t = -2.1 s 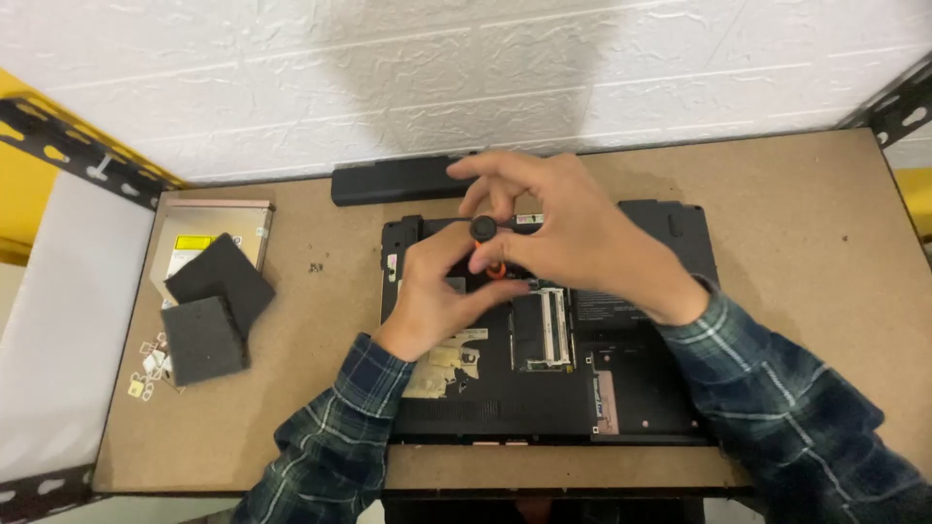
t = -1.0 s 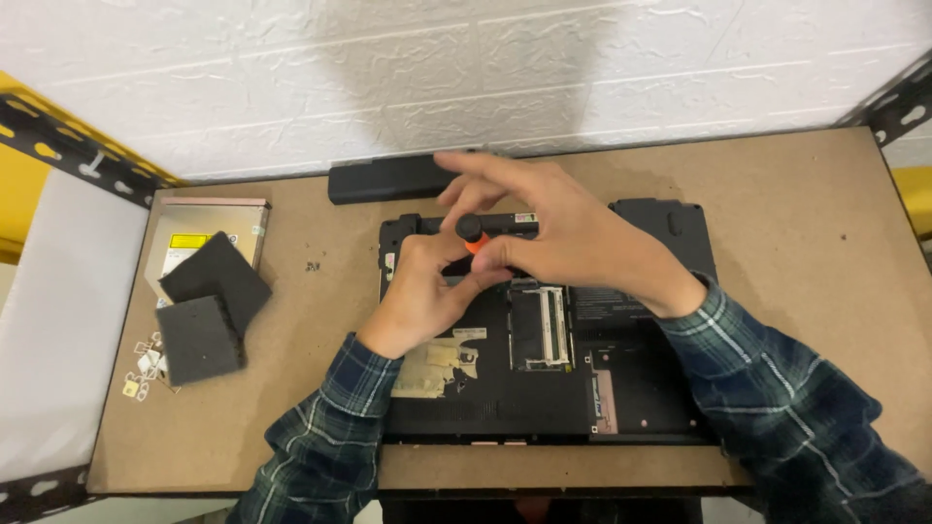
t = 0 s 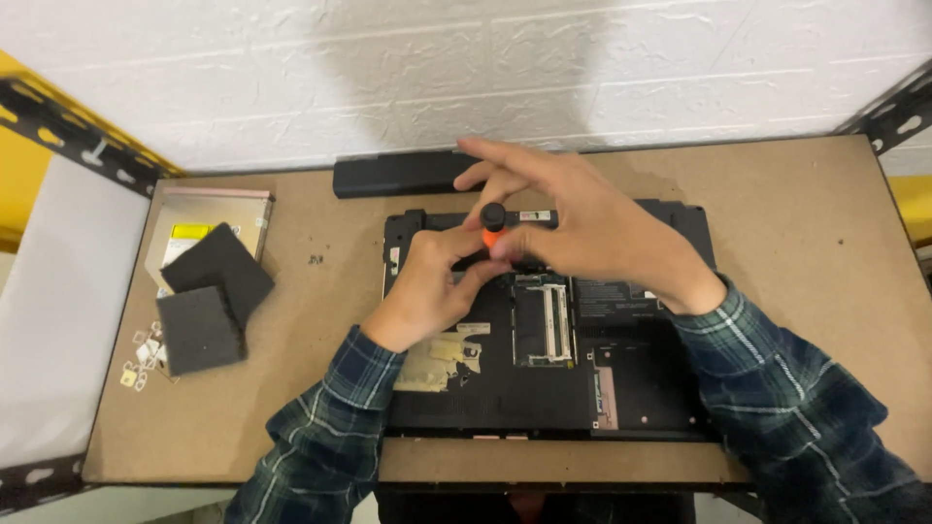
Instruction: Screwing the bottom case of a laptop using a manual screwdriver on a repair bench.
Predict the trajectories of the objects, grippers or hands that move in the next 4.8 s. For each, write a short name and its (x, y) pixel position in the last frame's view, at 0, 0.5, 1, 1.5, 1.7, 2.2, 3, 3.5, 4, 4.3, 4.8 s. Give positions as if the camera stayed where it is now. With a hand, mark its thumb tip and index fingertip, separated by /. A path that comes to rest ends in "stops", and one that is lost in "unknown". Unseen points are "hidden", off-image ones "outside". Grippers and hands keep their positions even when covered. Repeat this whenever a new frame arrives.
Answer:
left hand: (509, 261)/(512, 261) (507, 267)/(499, 264) (505, 261)/(493, 255) (509, 260)/(497, 258) (506, 262)/(506, 248) (526, 274)/(505, 253) (504, 268)/(508, 269) stops
right hand: (495, 240)/(453, 135) (484, 247)/(445, 139) (478, 228)/(455, 108) (454, 246)/(455, 112) (494, 227)/(447, 118) (485, 244)/(467, 127) (485, 252)/(460, 130) (496, 241)/(451, 165) (493, 241)/(455, 163) (492, 243)/(453, 164) (496, 242)/(456, 174)

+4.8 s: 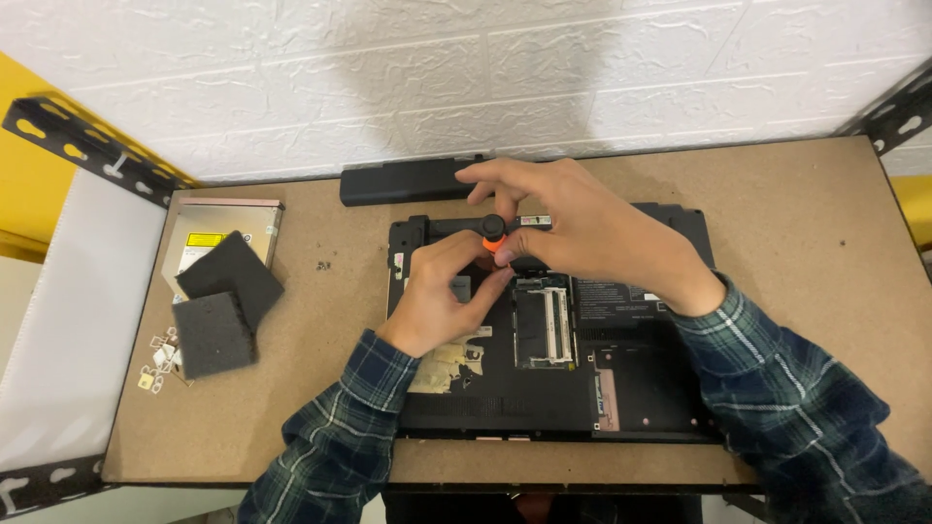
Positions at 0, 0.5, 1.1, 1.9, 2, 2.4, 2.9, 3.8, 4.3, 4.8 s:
orange and black screwdriver: (495, 247) (493, 253) (488, 253) (481, 248) (482, 251) (486, 248) (483, 239) (489, 246) (482, 253) (470, 238)
left hand: (509, 270)/(505, 265) (526, 287)/(512, 261) (525, 281)/(510, 250) (499, 267)/(510, 253) (499, 271)/(507, 264) (497, 263)/(495, 274) (500, 259)/(500, 253) (515, 264)/(503, 265) (513, 272)/(510, 259) (498, 260)/(504, 230)
right hand: (493, 246)/(453, 181) (471, 272)/(446, 184) (469, 254)/(445, 184) (477, 259)/(441, 159) (499, 230)/(439, 168) (484, 251)/(440, 150) (499, 231)/(451, 138) (478, 255)/(448, 149) (471, 262)/(450, 165) (518, 221)/(501, 112)

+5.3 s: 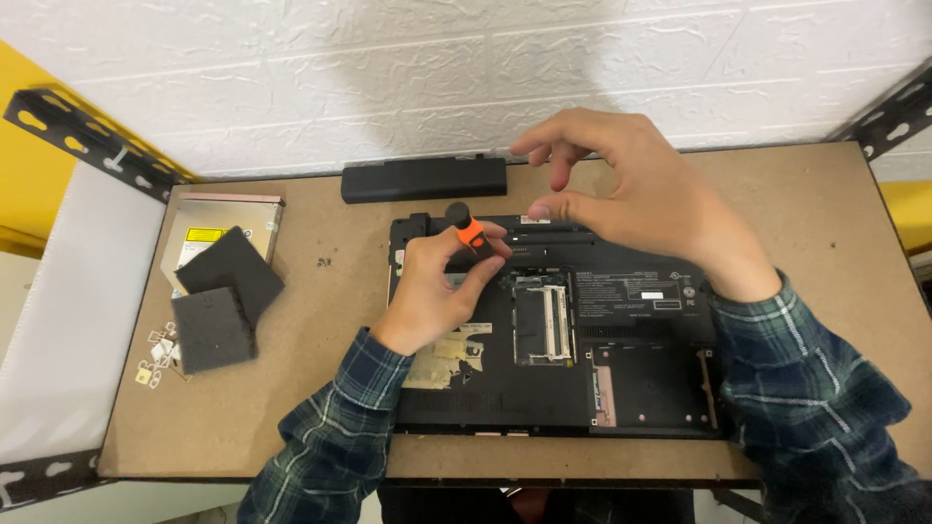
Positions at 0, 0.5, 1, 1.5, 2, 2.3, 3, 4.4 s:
orange and black screwdriver: (473, 237) (478, 242) (472, 238) (466, 239) (467, 240) (468, 242) (489, 248) (491, 249)
left hand: (501, 258)/(504, 235) (504, 261)/(507, 238) (493, 256)/(502, 234) (490, 258)/(496, 244) (493, 261)/(499, 244) (490, 260)/(499, 246) (509, 270)/(497, 258) (517, 265)/(514, 263)
right hand: (525, 210)/(508, 157) (514, 216)/(493, 178) (501, 258)/(489, 215) (506, 285)/(490, 216) (502, 283)/(497, 212) (500, 286)/(498, 214) (505, 284)/(492, 212) (478, 254)/(441, 227)

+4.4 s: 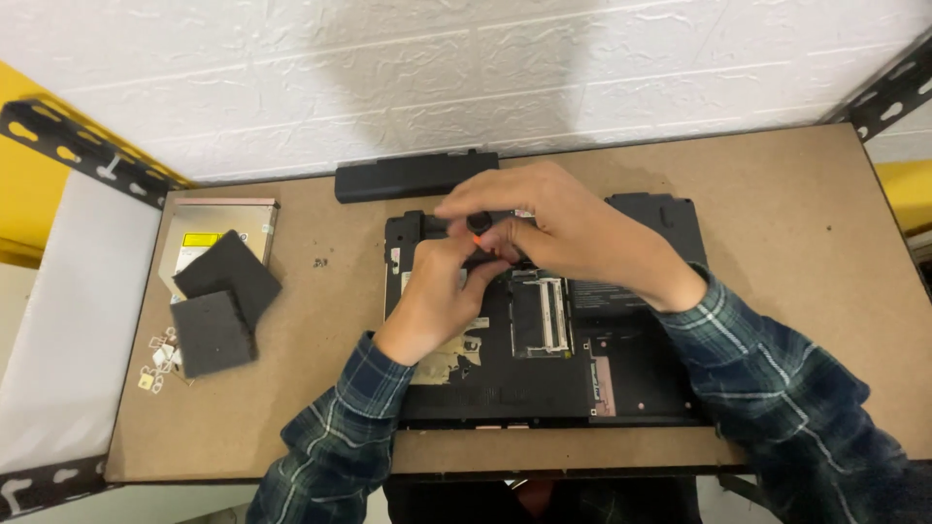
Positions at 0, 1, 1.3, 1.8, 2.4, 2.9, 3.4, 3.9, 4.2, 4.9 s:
orange and black screwdriver: (484, 243) (484, 246) (481, 238) (497, 231) (484, 242) (485, 240) (490, 238) (471, 226) (450, 213) (409, 194)
left hand: (511, 258)/(508, 257) (510, 272)/(498, 256) (493, 260)/(496, 259) (507, 255)/(510, 252) (507, 270)/(493, 241) (513, 259)/(500, 241) (508, 261)/(499, 240) (485, 256)/(501, 220) (476, 242)/(483, 205) (448, 217)/(442, 187)
right hand: (470, 248)/(432, 223) (458, 271)/(446, 237) (471, 250)/(450, 217) (471, 244)/(434, 197) (470, 264)/(443, 180) (474, 265)/(450, 166) (468, 281)/(446, 169) (519, 233)/(491, 175) (514, 245)/(498, 226) (472, 242)/(463, 234)

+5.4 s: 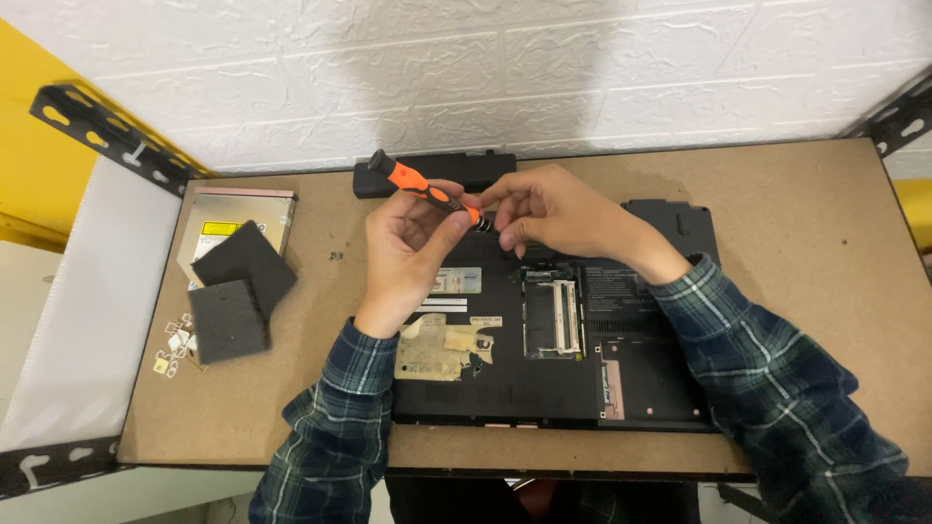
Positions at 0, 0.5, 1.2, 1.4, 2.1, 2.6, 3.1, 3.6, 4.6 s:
orange and black screwdriver: (430, 192) (423, 191) (408, 184) (377, 201) (476, 383) (533, 397) (536, 397) (513, 410) (568, 402)
left hand: (468, 215)/(464, 186) (463, 212)/(458, 182) (451, 204)/(437, 177) (424, 216)/(413, 206) (533, 405)/(506, 374) (585, 419)/(564, 395) (590, 423)/(570, 398) (566, 412)/(545, 392) (607, 425)/(597, 423)
right hand: (498, 244)/(476, 214) (499, 234)/(473, 199) (506, 204)/(487, 172) (563, 163)/(539, 126) (701, 425)/(712, 405) (645, 459)/(647, 445) (636, 457)/(635, 443) (644, 452)/(640, 451) (681, 435)/(655, 424)

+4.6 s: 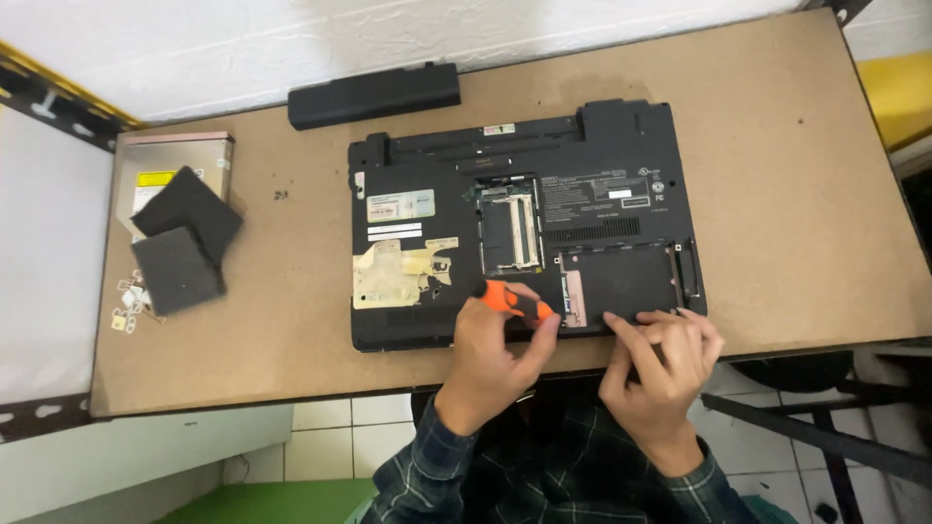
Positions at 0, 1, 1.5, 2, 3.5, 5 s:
orange and black screwdriver: (515, 303) (517, 303) (522, 303) (530, 308) (544, 314) (490, 307)
left hand: (553, 319)/(546, 320) (550, 323)/(543, 326) (553, 322)/(543, 323) (562, 322)/(547, 326) (560, 331)/(551, 331) (540, 322)/(535, 303)
right hand: (633, 325)/(607, 318) (579, 328)/(579, 328) (578, 328)/(580, 325) (581, 330)/(582, 327) (573, 298)/(537, 288) (567, 323)/(559, 284)

